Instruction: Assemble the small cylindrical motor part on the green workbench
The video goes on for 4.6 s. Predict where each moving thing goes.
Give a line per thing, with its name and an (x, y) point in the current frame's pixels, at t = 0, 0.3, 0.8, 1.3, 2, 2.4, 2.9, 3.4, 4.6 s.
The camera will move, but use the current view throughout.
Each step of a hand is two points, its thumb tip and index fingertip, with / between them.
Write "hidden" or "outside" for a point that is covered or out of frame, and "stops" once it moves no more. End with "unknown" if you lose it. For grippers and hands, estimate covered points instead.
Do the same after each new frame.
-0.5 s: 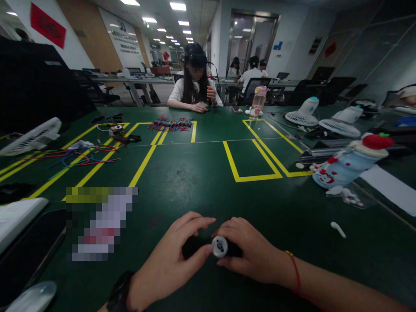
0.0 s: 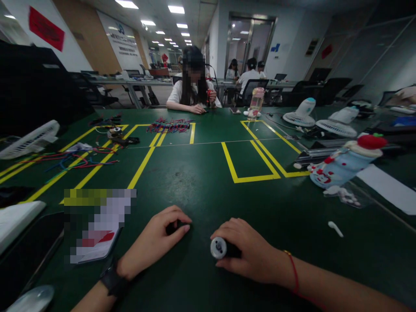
tiny metal nut: (219, 250) (219, 250) (218, 247) (201, 251) (201, 253) (201, 253) (222, 250) (203, 259) hidden
left hand: (189, 226)/(192, 225) (214, 254)/(220, 240) (214, 244)/(224, 245) (200, 251)/(205, 252) (193, 240)/(196, 238) (194, 259)/(196, 245) (219, 253)/(228, 246) (195, 262)/(206, 246) (222, 257)/(229, 259)
right hand: (219, 270)/(213, 244) (217, 268)/(215, 246) (216, 267)/(214, 246) (219, 269)/(213, 245) (221, 271)/(214, 244) (223, 275)/(216, 246) (222, 275)/(216, 246) (222, 280)/(216, 250) (217, 280)/(217, 253)

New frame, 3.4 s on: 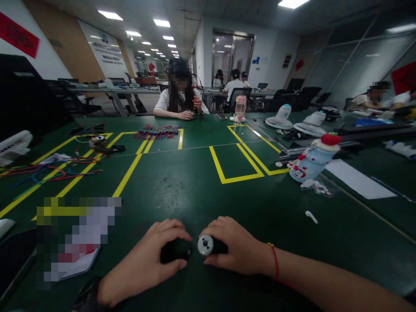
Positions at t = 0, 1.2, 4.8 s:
left hand: (181, 257)/(191, 240) (204, 245)/(211, 246) unknown

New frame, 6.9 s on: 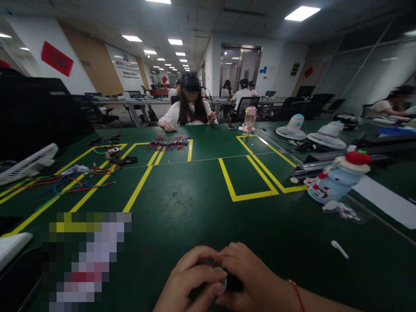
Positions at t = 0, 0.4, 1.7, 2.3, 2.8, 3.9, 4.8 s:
tiny metal nut: hidden (220, 284) (199, 287) (194, 281) (219, 280) (217, 286) (197, 284)
left hand: (218, 284)/(230, 279) (209, 273)/(216, 260) (200, 289)/(203, 286) (179, 281)/(181, 264) (215, 283)/(219, 282) (206, 287)/(212, 266) (194, 286)/(200, 284)
right hand: (220, 307)/(214, 279) outside/(216, 281) outside/(213, 283) outside/(212, 281) (214, 309)/(212, 285) (215, 310)/(210, 281) outside/(209, 283)

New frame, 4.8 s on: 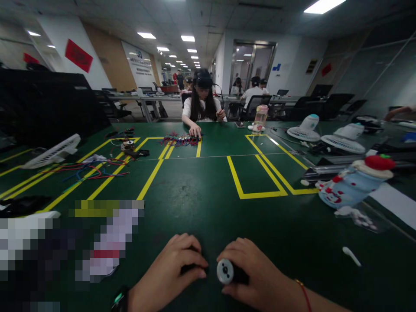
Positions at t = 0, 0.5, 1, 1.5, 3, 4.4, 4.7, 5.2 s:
small silver cylindrical motor: (226, 272) (225, 271) (224, 271) (225, 273) (225, 287) outside outside outside
tiny metal nut: (206, 270) (200, 267) (200, 267) (208, 268) (226, 287) (226, 287) outside outside
left hand: (204, 272)/(209, 270) (196, 271)/(204, 253) (194, 271)/(203, 253) (204, 268)/(210, 267) (198, 262)/(205, 258) outside/(190, 311) outside (198, 311)/(207, 304)
right hand: (227, 298)/(219, 270) (226, 295)/(218, 267) (225, 296)/(218, 267) (224, 296)/(218, 269) outside/(220, 283) outside outside outside/(223, 311)

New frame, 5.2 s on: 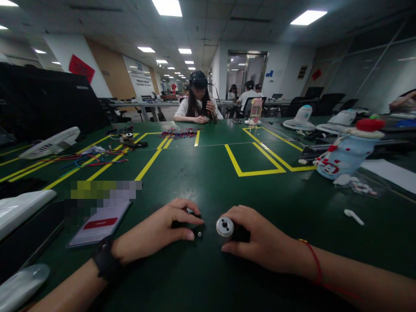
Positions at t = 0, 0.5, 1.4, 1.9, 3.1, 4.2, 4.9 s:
small silver cylindrical motor: (225, 230) (225, 230) (226, 228) (225, 232) (206, 220) (205, 222) (205, 226)
tiny metal nut: (200, 235) (200, 235) (227, 221) (228, 229) (227, 219) (225, 223) (204, 218)
left hand: (194, 232)/(204, 226) (184, 240)/(190, 226) (224, 223)/(227, 225) (226, 237)/(232, 222) (206, 228)/(209, 214) (203, 232)/(209, 214) (206, 237)/(212, 223)
right hand: (225, 250)/(219, 228) (226, 253)/(221, 230) (223, 251)/(224, 230) (224, 255)/(225, 232) (230, 222)/(227, 221) (226, 225)/(225, 222) (206, 221)/(202, 218)

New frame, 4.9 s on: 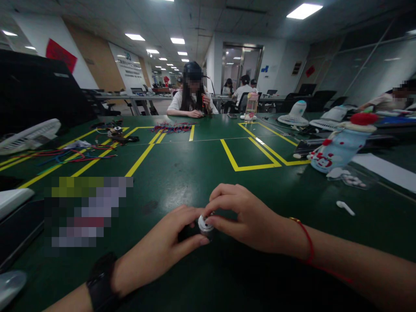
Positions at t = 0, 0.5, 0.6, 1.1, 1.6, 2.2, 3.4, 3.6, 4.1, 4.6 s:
tiny metal nut: (205, 218) (203, 222) (203, 222) (209, 215) (223, 224) (228, 224) (207, 224) (206, 224) (206, 224) (209, 222)
left hand: (207, 239)/(213, 223) (204, 238)/(209, 221) (208, 239)/(211, 218) (208, 230)/(212, 214) (204, 231)/(208, 215) (205, 227)/(210, 212) (204, 238)/(213, 218) (204, 240)/(211, 222) (211, 235)/(212, 223) (213, 238)/(216, 219)
right hand: (208, 222)/(203, 218) (243, 178)/(241, 187) (244, 179)/(242, 187) (217, 215)/(212, 212) (227, 227)/(224, 223) (239, 181)/(236, 183) (213, 228)/(208, 223) (230, 204)/(226, 198) (246, 182)/(244, 187) (215, 228)/(212, 223)

